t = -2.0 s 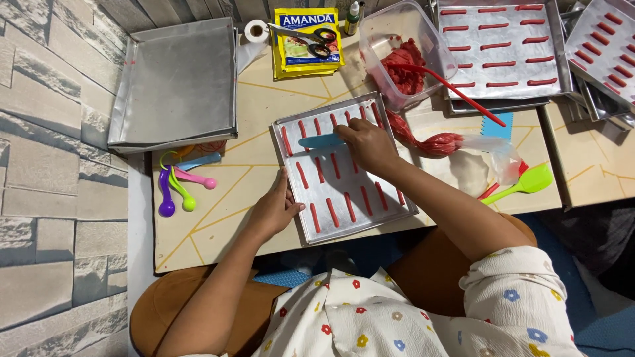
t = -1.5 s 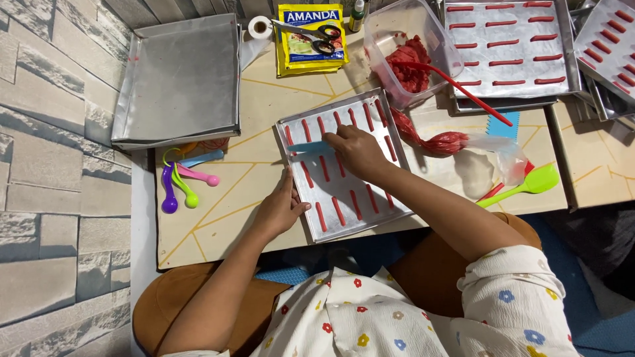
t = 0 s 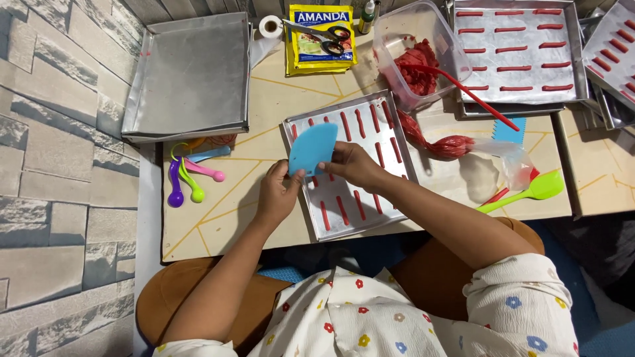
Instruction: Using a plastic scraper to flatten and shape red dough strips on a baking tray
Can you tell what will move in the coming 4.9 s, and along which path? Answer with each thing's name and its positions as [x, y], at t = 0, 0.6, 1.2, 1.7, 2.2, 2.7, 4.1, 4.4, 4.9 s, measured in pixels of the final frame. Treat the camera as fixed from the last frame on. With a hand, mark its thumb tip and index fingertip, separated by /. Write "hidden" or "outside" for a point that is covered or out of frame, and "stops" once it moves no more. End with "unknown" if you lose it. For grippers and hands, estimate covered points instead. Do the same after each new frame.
blue plastic dough scraper: [313, 149] [321, 146] [317, 154] [321, 135] [315, 164] [319, 168] [339, 164] [344, 158] [354, 160]
metal baking tray with red dough strips: [351, 166] [351, 166] [350, 166] [342, 154] [341, 150] [339, 150] [326, 144] stops
left hand: [304, 170]/[297, 177] [291, 171]/[278, 146] [303, 192]/[293, 171] [290, 176]/[282, 159] [297, 194]/[284, 162] [297, 196]/[282, 159] [277, 182]/[271, 145] stops
right hand: [316, 167]/[311, 151] [345, 145]/[337, 138] [343, 150]/[334, 147] [346, 142]/[340, 134] [340, 163]/[334, 160] [345, 165]/[335, 159] [364, 163]/[352, 157] [367, 157]/[359, 152] [379, 159]/[374, 156]

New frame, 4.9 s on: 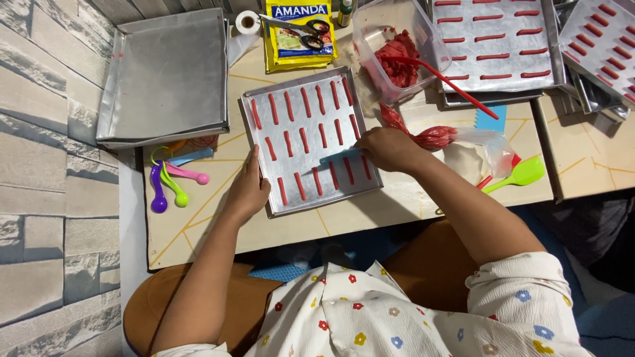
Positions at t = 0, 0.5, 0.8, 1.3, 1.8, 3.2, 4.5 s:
blue plastic dough scraper: [340, 156] [336, 157] [340, 187] [336, 189] [325, 195] [346, 132] [333, 115]
metal baking tray with red dough strips: [311, 141] [311, 142] [309, 142] [310, 141] [313, 141] [325, 171] [327, 178]
left hand: [265, 181]/[255, 144] [264, 181]/[254, 143] [263, 181]/[250, 142] [264, 181]/[252, 147] [268, 183]/[255, 148] [285, 205]/[258, 160] [278, 206]/[258, 155]
right hand: [365, 153]/[360, 151] [350, 161]/[345, 154] [354, 182]/[351, 180] [351, 185]/[348, 180] [338, 191]/[332, 187] [355, 132]/[349, 121] [351, 113]/[343, 108]

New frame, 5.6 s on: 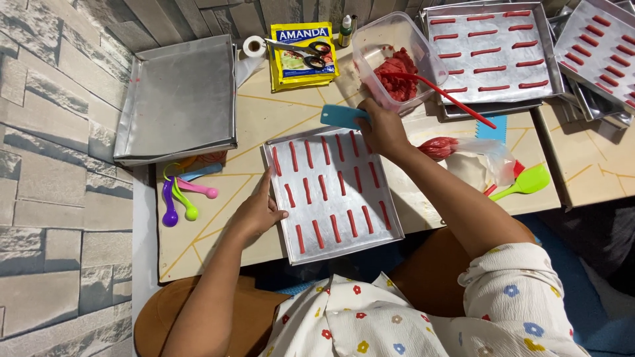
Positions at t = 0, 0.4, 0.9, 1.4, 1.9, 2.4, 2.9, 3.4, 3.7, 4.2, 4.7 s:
blue plastic dough scraper: [344, 117] [323, 142] [304, 174] [283, 161] [299, 168] [290, 164] [286, 156] [278, 155] stops
left hand: [285, 216]/[268, 168] [289, 202]/[273, 171] [288, 176]/[293, 170] [269, 169]/[272, 160] [286, 171]/[287, 173] [276, 170]/[278, 175] [275, 164]/[278, 170] [265, 161]/[269, 170] stops
right hand: [356, 121]/[357, 109] [333, 145]/[341, 133] [317, 183]/[323, 162] [411, 81]/[423, 86] [340, 155]/[315, 149] [338, 164]/[310, 160] [325, 186]/[297, 185] [335, 174]/[316, 169] [386, 114]/[394, 82] [390, 107]/[399, 96] [387, 106]/[401, 95]

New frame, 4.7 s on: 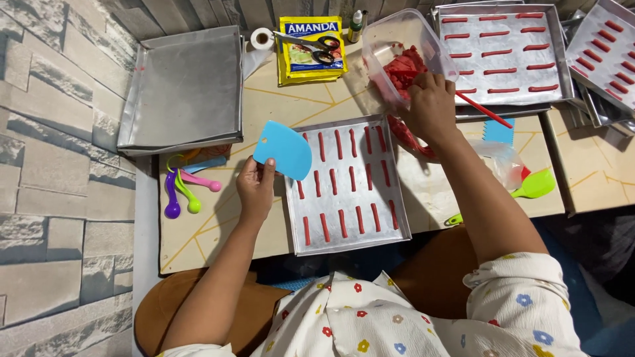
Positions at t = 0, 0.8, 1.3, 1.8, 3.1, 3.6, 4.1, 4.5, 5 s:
blue plastic dough scraper: [283, 151] [330, 185] [394, 113] [397, 100] [299, 181] [299, 179] [293, 181] [310, 152] [378, 100]
metal baking tray with red dough strips: [344, 184] [344, 184] [343, 185] [328, 181] [363, 167] [362, 166] [361, 168] stops
left hand: [271, 156]/[275, 164] [312, 182]/[316, 181] [291, 181]/[286, 161] [272, 183]/[271, 162] [279, 180]/[282, 169] [278, 180]/[282, 170] [276, 183]/[280, 174] [281, 180]/[281, 172] [285, 187]/[287, 178]
right hand: [395, 105]/[409, 94] [345, 179]/[334, 166] [412, 123]/[413, 95] [411, 103]/[414, 84] [318, 193]/[316, 182] [314, 192]/[314, 186] [312, 195]/[312, 188] [317, 170]/[321, 156] [388, 119]/[394, 97]

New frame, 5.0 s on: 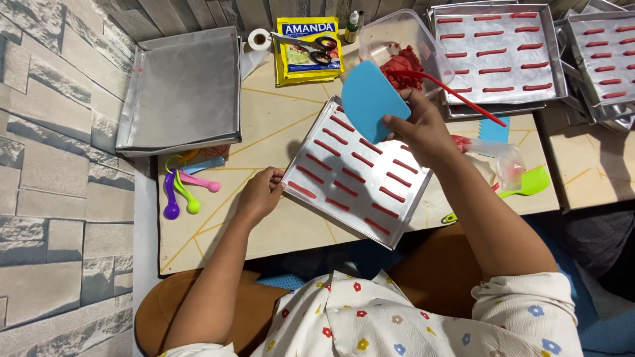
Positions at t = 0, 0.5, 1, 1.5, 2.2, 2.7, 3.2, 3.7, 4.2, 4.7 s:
blue plastic dough scraper: [374, 101] [319, 184] [311, 185] [340, 127] [336, 131] [336, 135] [336, 136] [333, 133] [341, 125] [343, 120]
left hand: [283, 188]/[285, 178] [290, 180]/[299, 162] [284, 177]/[295, 178] [297, 211]/[272, 155] [300, 199]/[286, 159] stops
right hand: [385, 119]/[391, 98] [335, 192]/[321, 161] [327, 195]/[310, 180] [352, 137]/[346, 127] [354, 141]/[345, 131] [355, 144]/[344, 135] [353, 142]/[344, 135] [352, 143]/[344, 133] [355, 134]/[352, 121] [358, 127]/[354, 120]

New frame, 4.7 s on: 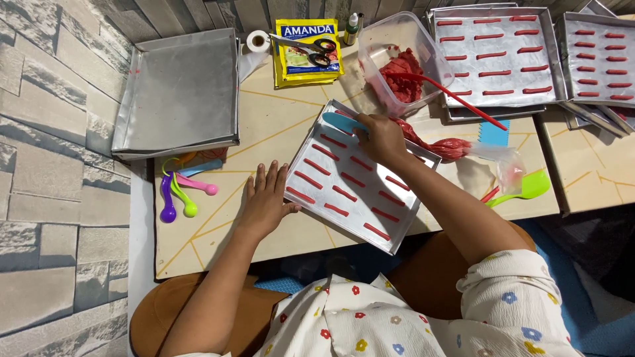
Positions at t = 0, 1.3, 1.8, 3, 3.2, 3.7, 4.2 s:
blue plastic dough scraper: [343, 123] [340, 122] [347, 112] [362, 134] [357, 133] [352, 133] [351, 131]
metal baking tray with red dough strips: [359, 177] [359, 176] [359, 176] [343, 165] stops
left hand: [300, 203]/[285, 167] [301, 204]/[282, 166] [304, 205]/[283, 165] [269, 168]/[272, 161] stops
right hand: [359, 131]/[355, 124] [354, 133]/[351, 126] [360, 123]/[357, 115] [375, 142]/[374, 135] [370, 141]/[370, 137] [367, 141]/[366, 137] [365, 142]/[364, 136]

